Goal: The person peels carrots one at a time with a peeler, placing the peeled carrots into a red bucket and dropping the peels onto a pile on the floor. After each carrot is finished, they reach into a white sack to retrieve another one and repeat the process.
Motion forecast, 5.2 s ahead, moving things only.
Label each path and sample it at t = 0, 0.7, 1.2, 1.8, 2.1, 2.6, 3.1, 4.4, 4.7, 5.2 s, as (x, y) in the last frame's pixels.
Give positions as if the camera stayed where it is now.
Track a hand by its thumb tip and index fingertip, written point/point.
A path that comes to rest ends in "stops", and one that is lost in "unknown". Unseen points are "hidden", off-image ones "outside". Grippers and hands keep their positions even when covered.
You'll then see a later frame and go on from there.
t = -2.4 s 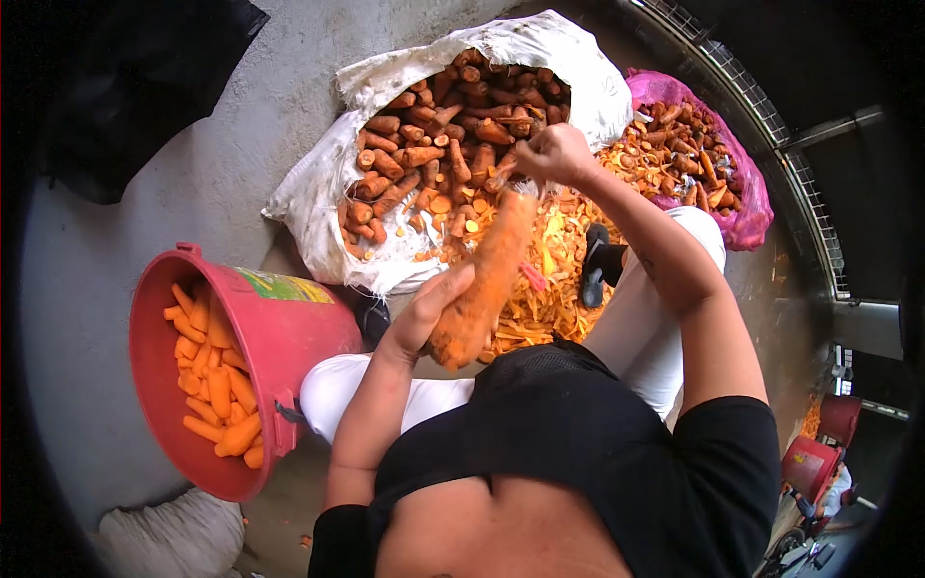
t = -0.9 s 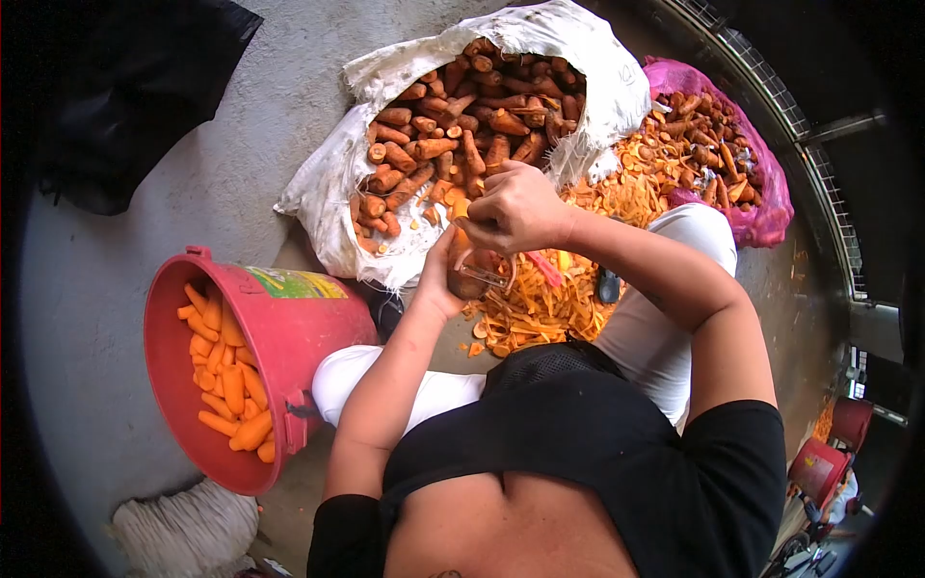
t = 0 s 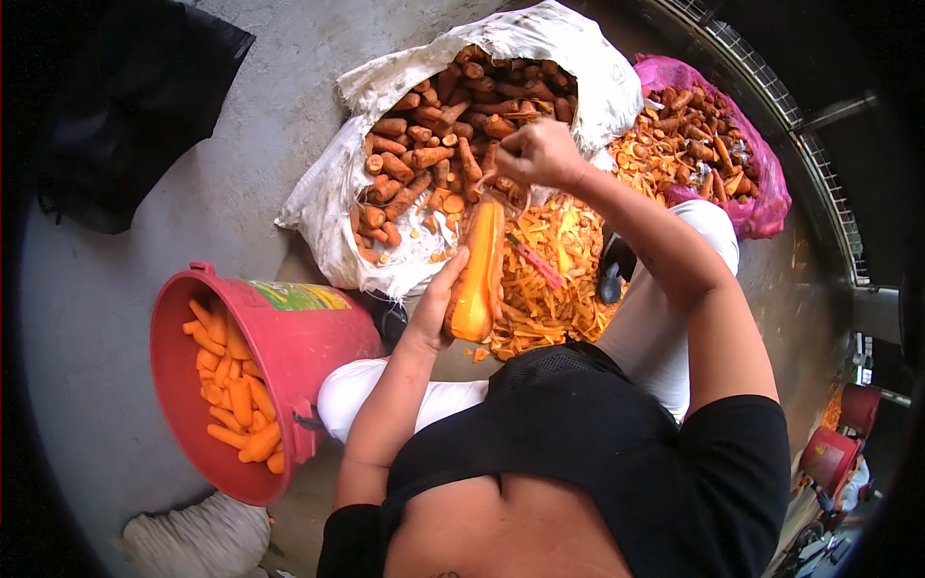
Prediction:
large carrot: (476, 275) (450, 252) (453, 244) (465, 255) (478, 272) (486, 271) (450, 238) (474, 265) (481, 269) (451, 231)
pale pink Y-shaped peeler: (504, 186) (498, 265) (487, 252) (481, 275) (490, 224) (528, 166) (494, 248) (486, 233) (499, 202) (514, 170)
left hand: (457, 250)/(495, 258) (436, 226)/(463, 225) (437, 226)/(464, 224) (453, 231)/(480, 230) (460, 243)/(492, 252) (464, 261)/(499, 265) (436, 216)/(463, 216) (452, 232)/(484, 235) (461, 243)/(496, 247) (449, 234)/(458, 221)
right hand: (499, 155)/(513, 165) (478, 271)/(463, 249) (472, 213)/(489, 209) (472, 235)/(483, 232) (482, 190)/(494, 188) (522, 139)/(530, 141) (477, 209)/(478, 207) (479, 191)/(493, 201) (489, 163)/(502, 166) (516, 129)/(517, 149)

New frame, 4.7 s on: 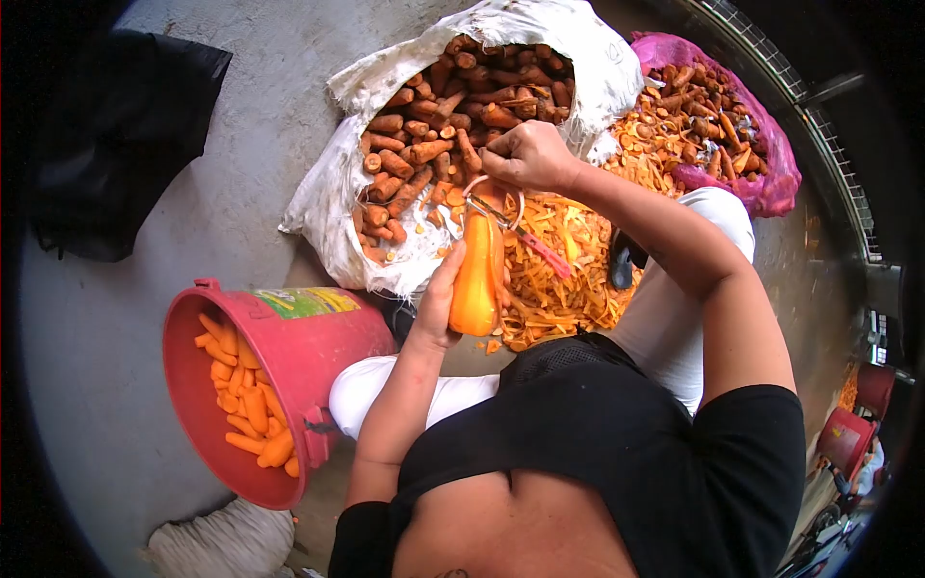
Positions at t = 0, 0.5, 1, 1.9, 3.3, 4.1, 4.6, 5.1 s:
large carrot: (478, 269) (445, 232) (450, 237) (475, 267) (471, 266) (445, 226) (452, 234) (475, 255)
pale pink Y-shaped peeler: (494, 198) (506, 163) (474, 251) (488, 200) (485, 196) (466, 242) (468, 263) (499, 155)
left hand: (456, 243)/(494, 244) (441, 237)/(452, 221) (432, 217)/(465, 219) (463, 248)/(486, 240) (450, 239)/(488, 242) (426, 218)/(456, 211) (434, 225)/(466, 219) (453, 250)/(488, 250)
right hand: (480, 158)/(495, 160) (505, 121)/(509, 141) (464, 212)/(481, 208) (476, 160)/(489, 163) (475, 155)/(489, 154) (459, 198)/(476, 199) (461, 216)/(480, 218) (499, 117)/(513, 137)

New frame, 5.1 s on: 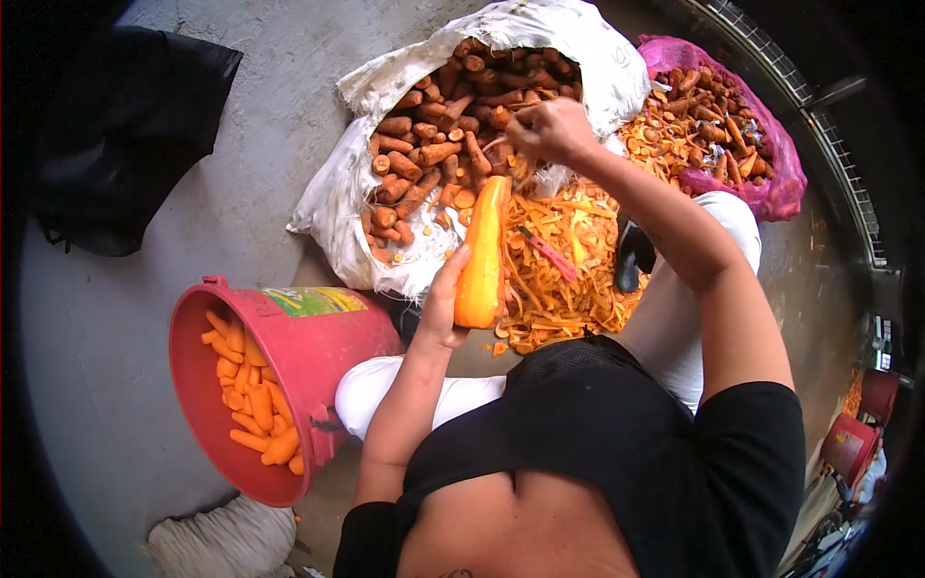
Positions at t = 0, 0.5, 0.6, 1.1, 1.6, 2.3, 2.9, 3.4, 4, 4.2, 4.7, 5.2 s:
large carrot: (483, 256) (457, 234) (456, 236) (475, 256) (477, 247) (460, 236) (475, 262) (462, 237) (460, 232) (474, 258) (466, 247) (453, 238)
pale pink Y-shaped peeler: (507, 158) (477, 239) (474, 256) (485, 226) (524, 138) (478, 265) (490, 204) (484, 205) (477, 271) (484, 225) (521, 113) (473, 272)
left hand: (461, 250)/(496, 251) (436, 221)/(465, 215) (440, 223)/(470, 223) (452, 233)/(486, 237) (451, 242)/(489, 242) (445, 220)/(480, 216) (452, 236)/(487, 240) (435, 226)/(473, 222) (440, 222)/(473, 218) (446, 234)/(479, 232) (443, 236)/(479, 240) (437, 225)/(470, 219)
right hand: (508, 120)/(521, 139) (471, 190)/(488, 197) (469, 209)/(486, 211) (478, 186)/(489, 191) (520, 104)/(527, 112) (468, 221)/(490, 220) (481, 162)/(490, 168) (474, 159)/(480, 168) (467, 228)/(484, 226) (475, 183)/(496, 189) (528, 83)/(545, 99) (464, 230)/(483, 227)

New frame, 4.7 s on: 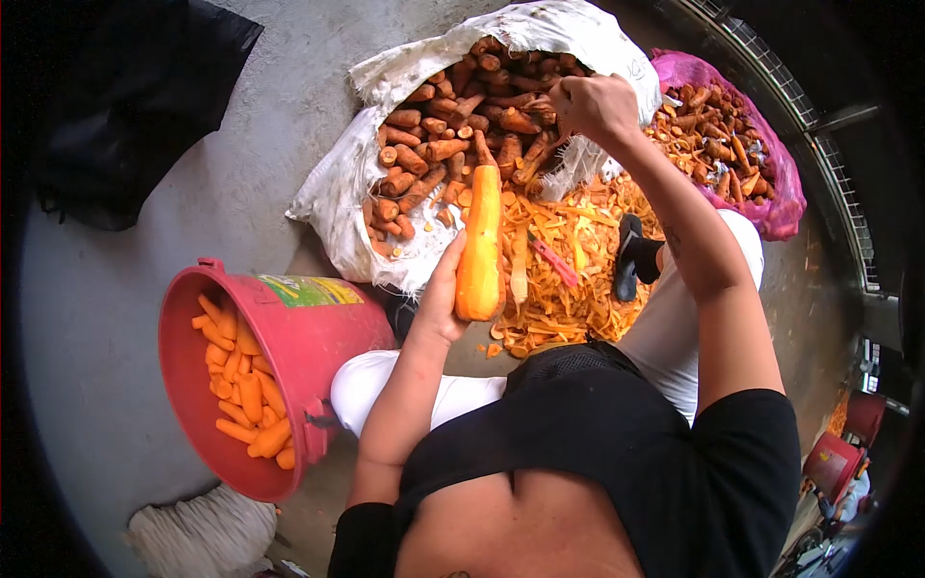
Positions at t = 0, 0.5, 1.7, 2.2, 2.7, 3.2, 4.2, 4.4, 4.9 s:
large carrot: (480, 246) (466, 236) (464, 233) (466, 235) (493, 255) (472, 238) (497, 251) (479, 242) (468, 236)
pale pink Y-shaped peeler: (543, 116) (488, 272) (487, 255) (485, 241) (543, 118) (490, 265) (535, 130) (511, 166) (491, 281)
left hand: (458, 232)/(493, 239) (451, 221)/(484, 218) (444, 217)/(479, 218) (447, 217)/(480, 214) (468, 242)/(513, 250) (454, 226)/(487, 225) (476, 236)/(520, 246) (455, 225)/(497, 228) (454, 224)/(484, 219)
right hand: (554, 87)/(568, 104) (482, 227)/(502, 227) (479, 209)/(502, 211) (477, 197)/(498, 206) (548, 84)/(557, 93) (483, 222)/(502, 223) (538, 98)/(546, 104) (510, 127)/(511, 138) (482, 236)/(500, 235)

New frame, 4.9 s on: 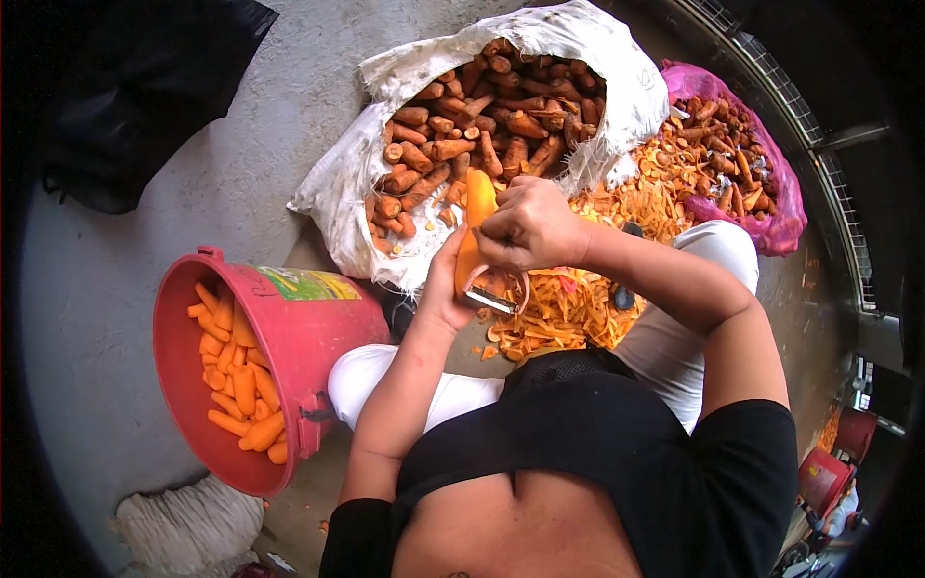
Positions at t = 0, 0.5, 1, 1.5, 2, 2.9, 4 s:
large carrot: (474, 238) (493, 250) (483, 240) (493, 257) (476, 236) (493, 256) (486, 246)
pale pink Y-shaped peeler: (496, 285) (542, 133) (491, 280) (507, 208) (498, 229) (534, 176) (532, 228)
left hand: (460, 226)/(491, 222) (470, 232)/(514, 242) (465, 228)/(495, 228) (478, 235)/(507, 241) (454, 223)/(490, 224) (474, 246)/(514, 254) (462, 235)/(493, 229)
right hand: (490, 239)/(508, 240) (548, 99)/(563, 112) (484, 239)/(506, 237) (498, 173)/(504, 174) (491, 184)/(502, 190) (538, 131)/(537, 149) (529, 178)/(550, 198)

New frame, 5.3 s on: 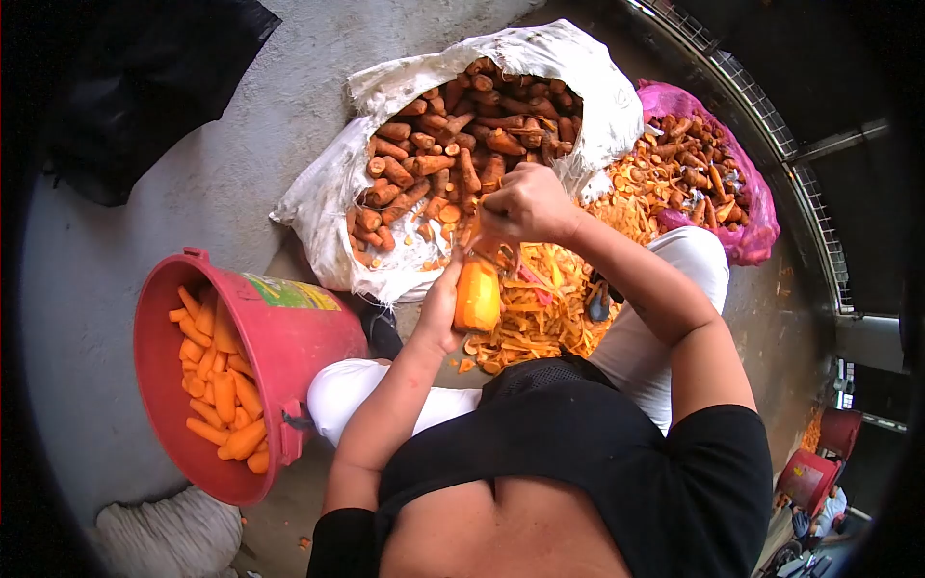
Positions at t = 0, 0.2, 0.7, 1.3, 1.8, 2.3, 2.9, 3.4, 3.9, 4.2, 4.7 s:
large carrot: (478, 277) (485, 276) (452, 245) (412, 237) (415, 233) (413, 239) (396, 257) (422, 271) (475, 306) (460, 242) (426, 270)
pale pink Y-shaped peeler: (491, 243) (519, 192) (546, 146) (519, 269) (538, 263) (559, 247) (520, 216) (531, 231) (561, 197) (531, 203) (523, 246)
pink-handled knife: (533, 280) (533, 280) (533, 280) (533, 280) (544, 288) (558, 306) (498, 293) (501, 306) (502, 283) (477, 280) (487, 292)
left hand: (457, 252)/(491, 260) (462, 257)/(494, 269) (437, 236)/(454, 231) (429, 220)/(412, 216) (393, 208)/(406, 211) (374, 222)/(406, 221) (369, 246)/(390, 236) (441, 274)/(428, 256) (445, 364)/(476, 257) (481, 277)/(449, 239) (434, 279)/(420, 248)
right hand: (488, 214)/(505, 215) (513, 162)/(535, 174) (553, 120)/(540, 147) (516, 276)/(536, 264) (535, 276)/(542, 282) (557, 259)/(581, 263) (505, 234)/(521, 196) (507, 244)/(533, 208) (535, 212)/(514, 199) (493, 223)/(498, 212) (519, 268)/(526, 263)

